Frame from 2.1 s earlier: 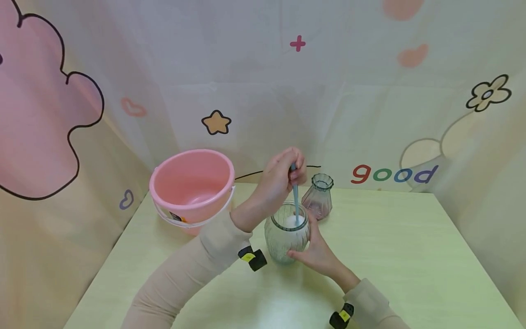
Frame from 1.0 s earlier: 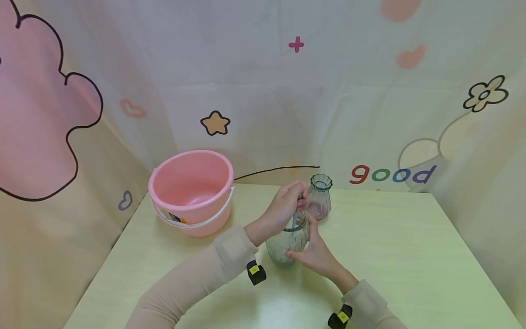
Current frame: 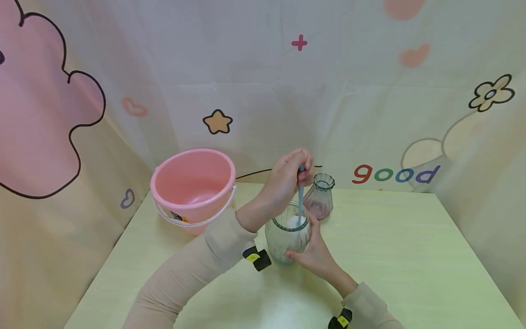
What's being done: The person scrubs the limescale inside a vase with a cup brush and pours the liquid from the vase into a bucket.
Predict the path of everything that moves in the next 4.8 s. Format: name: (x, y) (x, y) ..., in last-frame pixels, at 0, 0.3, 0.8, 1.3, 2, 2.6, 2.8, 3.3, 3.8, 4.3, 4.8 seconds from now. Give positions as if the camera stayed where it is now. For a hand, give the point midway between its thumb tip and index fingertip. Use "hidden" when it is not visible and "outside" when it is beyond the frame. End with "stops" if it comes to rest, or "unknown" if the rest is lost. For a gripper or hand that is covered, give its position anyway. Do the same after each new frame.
cup brush with white sponge head and blue handle: (300, 208) (300, 210) (296, 222) (295, 225) (298, 218) (298, 208) (297, 212) (296, 228) (295, 222) (298, 210) (296, 201)
left hand: (305, 164) (305, 167) (305, 184) (304, 189) (302, 177) (297, 164) (299, 171) (306, 192) (302, 184) (301, 167) (299, 155)

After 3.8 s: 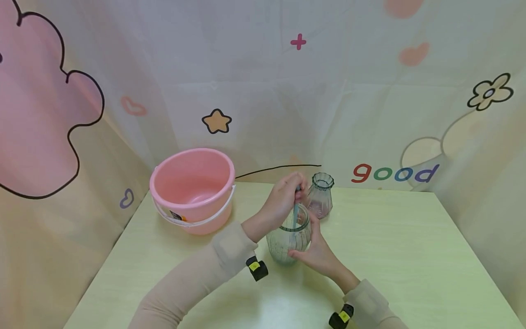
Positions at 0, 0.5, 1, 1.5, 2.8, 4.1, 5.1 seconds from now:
cup brush with white sponge head and blue handle: (294, 221) (297, 209) (295, 201) (289, 183) (246, 220) (234, 250) (238, 254)
left hand: (301, 183) (300, 166) (298, 154) (290, 129) (272, 163) (257, 193) (257, 206)

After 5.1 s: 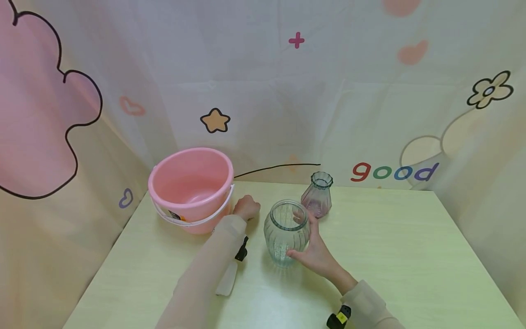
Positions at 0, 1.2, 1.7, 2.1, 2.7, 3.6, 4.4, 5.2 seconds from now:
large ribbed clear glass vase: (287, 231) (287, 231) (287, 231) (286, 231) (286, 231) (282, 228) (276, 197) (251, 165)
left hand: (256, 205) (258, 207) (262, 203) (261, 206) (216, 180) (160, 169) (165, 175) (164, 176)
right hand: (293, 226) (297, 230) (293, 234) (289, 234) (288, 234) (290, 231) (284, 200) (265, 168)

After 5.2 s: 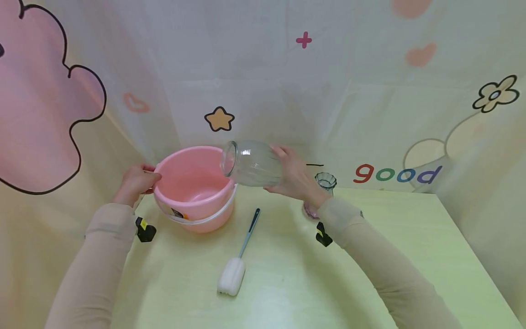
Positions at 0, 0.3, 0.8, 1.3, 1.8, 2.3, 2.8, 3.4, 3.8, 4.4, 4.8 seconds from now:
large ribbed clear glass vase: (256, 164) (250, 158) (246, 149) (241, 148) (240, 148) (239, 146) (243, 148) (257, 134) (261, 146) (276, 181) (290, 202)
left hand: (167, 173) (167, 173) (168, 173) (168, 173) (168, 173) (168, 173) (168, 163) (231, 159) (255, 158) (273, 189) (284, 209)
right hand: (269, 167) (263, 159) (253, 151) (246, 152) (245, 150) (248, 150) (254, 153) (268, 147) (270, 156) (283, 188) (296, 207)

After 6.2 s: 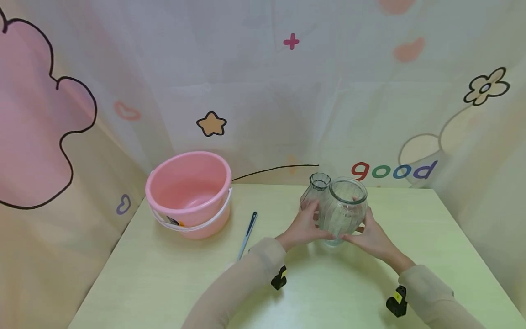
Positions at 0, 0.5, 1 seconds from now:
large ribbed clear glass vase: (342, 211) (352, 209) (363, 210)
left hand: (329, 215) (338, 212) (347, 211)
right hand: (344, 214) (354, 213) (363, 214)

